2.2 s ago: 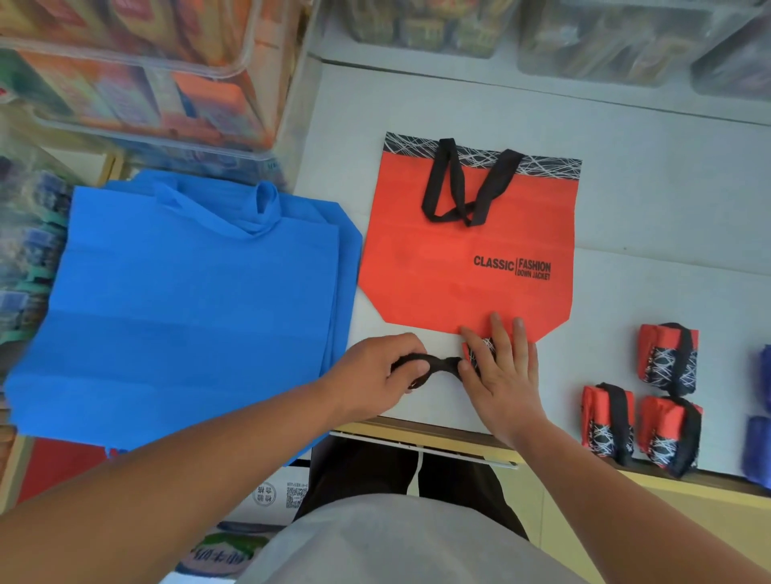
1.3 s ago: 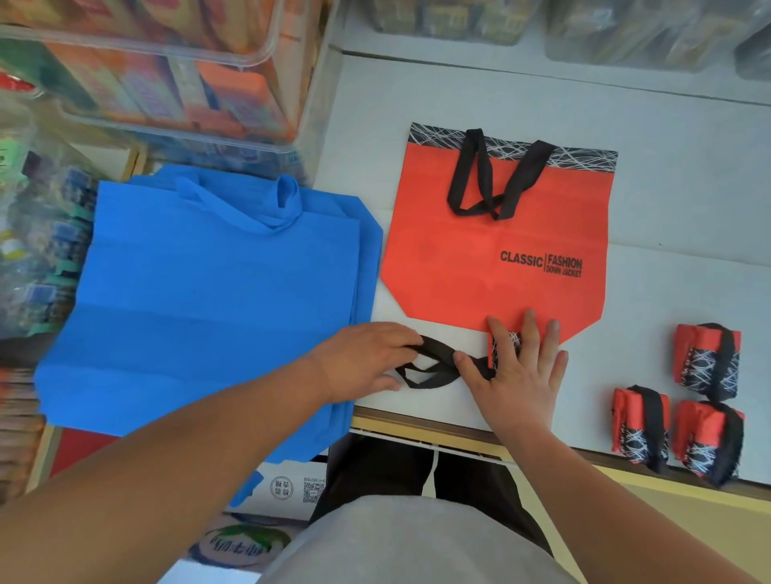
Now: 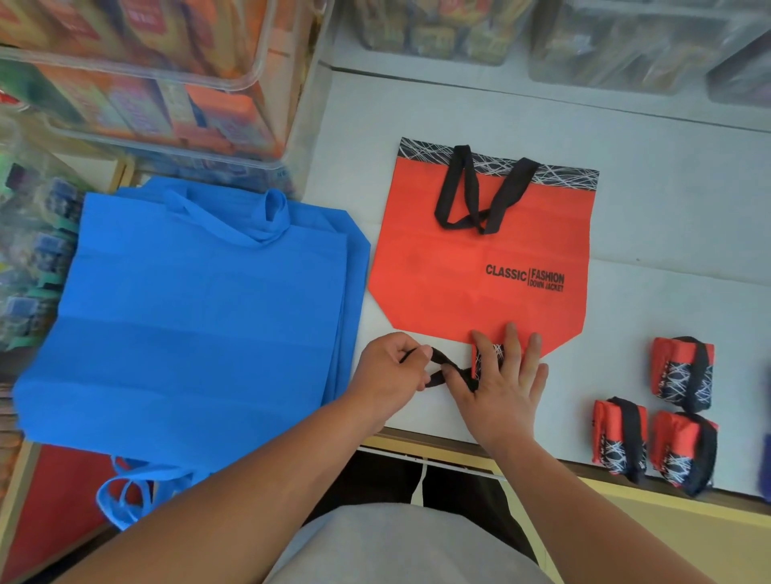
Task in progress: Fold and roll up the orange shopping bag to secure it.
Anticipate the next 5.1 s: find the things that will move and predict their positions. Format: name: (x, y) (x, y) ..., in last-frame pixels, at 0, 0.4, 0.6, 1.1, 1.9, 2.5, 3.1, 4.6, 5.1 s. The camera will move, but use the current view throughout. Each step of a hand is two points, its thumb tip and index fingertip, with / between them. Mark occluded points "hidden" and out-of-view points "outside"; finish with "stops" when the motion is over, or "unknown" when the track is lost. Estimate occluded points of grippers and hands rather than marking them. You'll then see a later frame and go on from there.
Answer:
orange shopping bag with black handles: (492, 364) (492, 365) (504, 382) (544, 389) outside outside outside outside outside
left hand: (424, 346)/(426, 358) (433, 328)/(429, 350) (444, 334)/(435, 355) (459, 349)/(451, 370) (703, 384)/(713, 392) (683, 423)/(667, 428) (694, 409)/(716, 401) (686, 392)/(674, 404) (699, 409)/(713, 425)
right hand: (447, 368)/(476, 337) (469, 365)/(472, 331) (504, 363)/(525, 333) (532, 376)/(542, 365) (739, 469)/(763, 431) outside outside (736, 429)/(752, 428) (754, 471)/(750, 454)

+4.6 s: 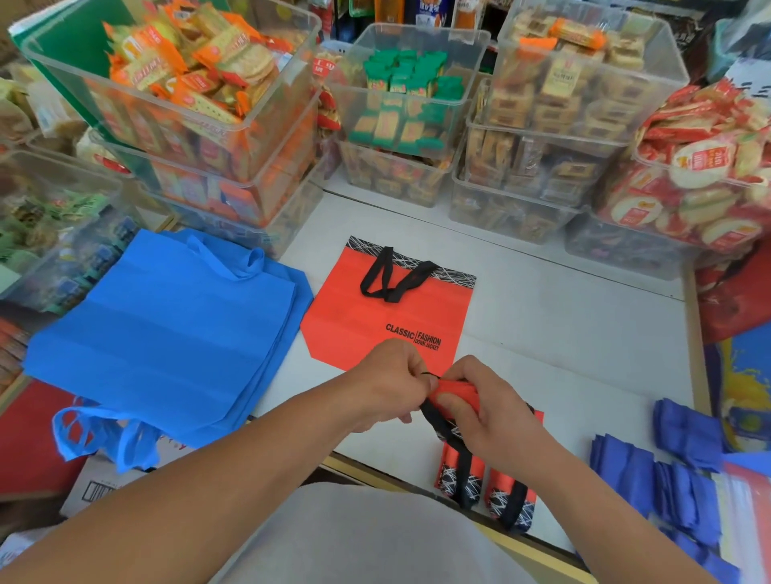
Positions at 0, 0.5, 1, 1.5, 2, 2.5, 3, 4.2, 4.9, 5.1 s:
orange shopping bag with black handles: (454, 405) (453, 417) (471, 404) (493, 410) (486, 406) (476, 409) stops
orange shopping bag with black handles: (393, 309) (393, 309) (393, 309) (393, 309) (393, 309) (393, 309) (393, 309) (396, 340) (376, 384) (378, 385)
rolled orange bag with black strap: hidden hidden hidden hidden hidden (544, 432) (529, 426) (517, 425) stops
left hand: (430, 377)/(423, 384) (435, 387)/(435, 392) (436, 374)/(439, 382) (474, 383)/(485, 366) (440, 398)/(431, 388) (403, 409)/(400, 401) (399, 418)/(399, 409) (342, 365)/(336, 372) (314, 404)/(309, 411) (310, 398)/(310, 403)
right hand: (443, 393)/(444, 389) (440, 413)/(445, 407) (454, 407)/(457, 393) (505, 381)/(496, 387) (501, 384)/(509, 387) (471, 398)/(488, 379) (511, 419)/(525, 401) (376, 381)/(396, 370) (392, 362)/(390, 321) (411, 346)/(405, 330)

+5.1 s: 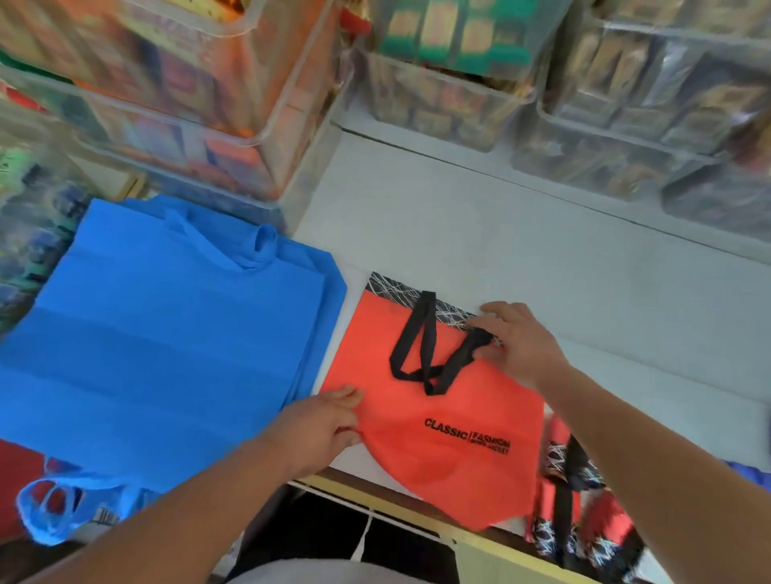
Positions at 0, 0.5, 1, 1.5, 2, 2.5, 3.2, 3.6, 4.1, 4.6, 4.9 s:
orange shopping bag with black handles: (440, 400) (451, 368) (458, 355) (436, 350) (438, 393) (432, 379) (436, 367) (430, 374) (430, 369) (441, 388) (435, 377)
left hand: (363, 433)/(361, 434) (405, 370)/(384, 380) (377, 325)/(367, 329) (367, 390)/(382, 360) (369, 388)/(376, 370) (401, 397)/(422, 370) (395, 430)/(395, 411) (376, 459)/(401, 387) (370, 397)/(377, 383) (442, 360)/(445, 321) (410, 417)/(430, 390)
right hand: (480, 351)/(471, 328) (556, 314)/(555, 306) (438, 369)/(468, 324) (465, 408)/(484, 362) (521, 383)/(532, 382) (452, 353)/(484, 313) (418, 346)/(468, 311) (430, 359)/(467, 318) (409, 414)/(420, 381) (446, 375)/(460, 366) (443, 366)/(464, 319)

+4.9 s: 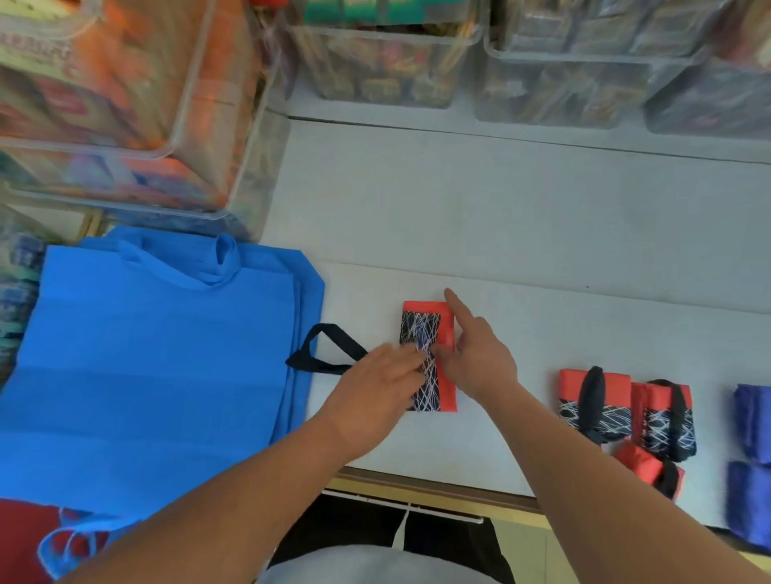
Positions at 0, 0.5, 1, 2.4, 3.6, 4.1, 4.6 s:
orange shopping bag with black handles: (429, 356) (425, 347) (418, 373) (431, 373) (459, 361) stops
left hand: (410, 402)/(425, 371) (411, 373)/(415, 359) (411, 373)/(397, 346) (401, 408)/(396, 395) (373, 376)/(379, 364) (379, 409)/(374, 397) (371, 361)/(375, 372)
right hand: (435, 344)/(448, 291) (428, 324)/(437, 323) (424, 360)/(429, 357) (413, 382)/(410, 340) (431, 364)/(449, 335) (428, 367)/(449, 331) (412, 374)/(449, 328)

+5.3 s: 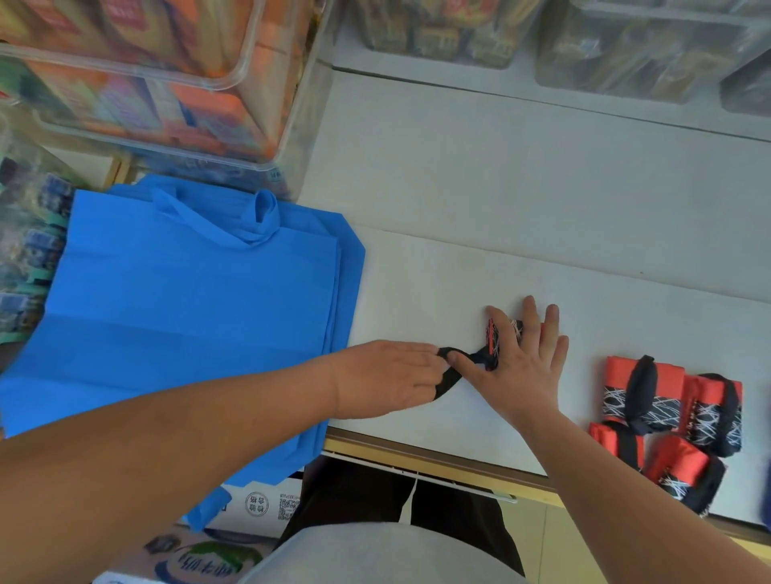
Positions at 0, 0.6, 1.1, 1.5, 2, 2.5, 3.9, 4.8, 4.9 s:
orange shopping bag with black handles: (507, 343) (504, 346) (504, 345) (513, 355) (588, 424) (750, 437) (764, 492) outside (756, 456)
left hand: (415, 385)/(426, 388) (435, 323)/(427, 337) (442, 325)/(435, 342) (443, 327)/(436, 344) (568, 366)/(552, 381) (752, 426)/(740, 378) outside outside/(767, 448) outside
right hand: (454, 350)/(492, 309) (446, 360)/(489, 309) (473, 344)/(486, 312) (498, 336)/(531, 354) (599, 470)/(609, 435) (765, 486)/outside outside outside outside

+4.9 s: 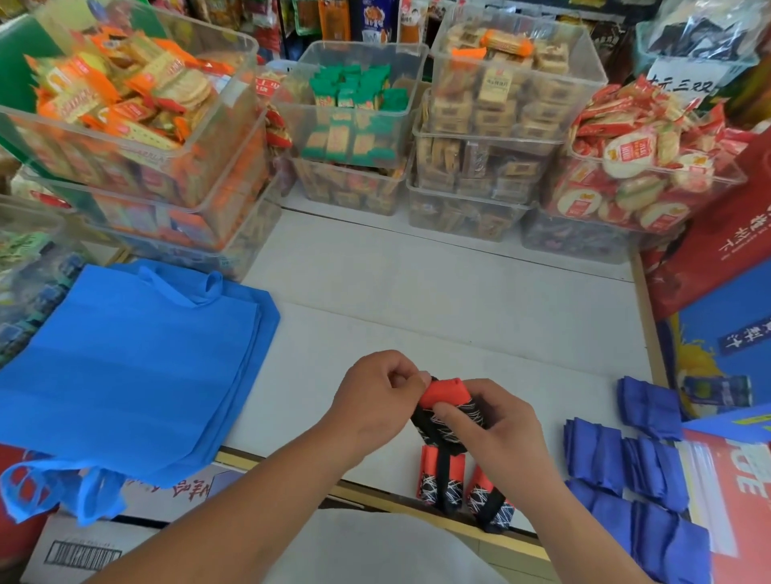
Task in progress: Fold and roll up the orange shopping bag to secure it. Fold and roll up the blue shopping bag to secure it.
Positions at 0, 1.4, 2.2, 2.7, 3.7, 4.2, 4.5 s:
orange shopping bag with black handles: (446, 409) (502, 380) stops
blue shopping bag: (124, 364) (124, 364) (142, 367) (130, 367) (344, 363) (364, 357) (362, 349)
left hand: (426, 371)/(421, 383) (428, 456)/(420, 448) (213, 413)/(199, 403) (187, 399)/(172, 420) (306, 423)/(308, 418) (296, 373)/(294, 349) (315, 377)/(324, 347)
right hand: (438, 409)/(443, 393) (510, 415)/(509, 421) (278, 405)/(271, 411) (230, 391)/(229, 369) (423, 382)/(415, 371) (426, 364)/(433, 362) (433, 340)/(440, 348)

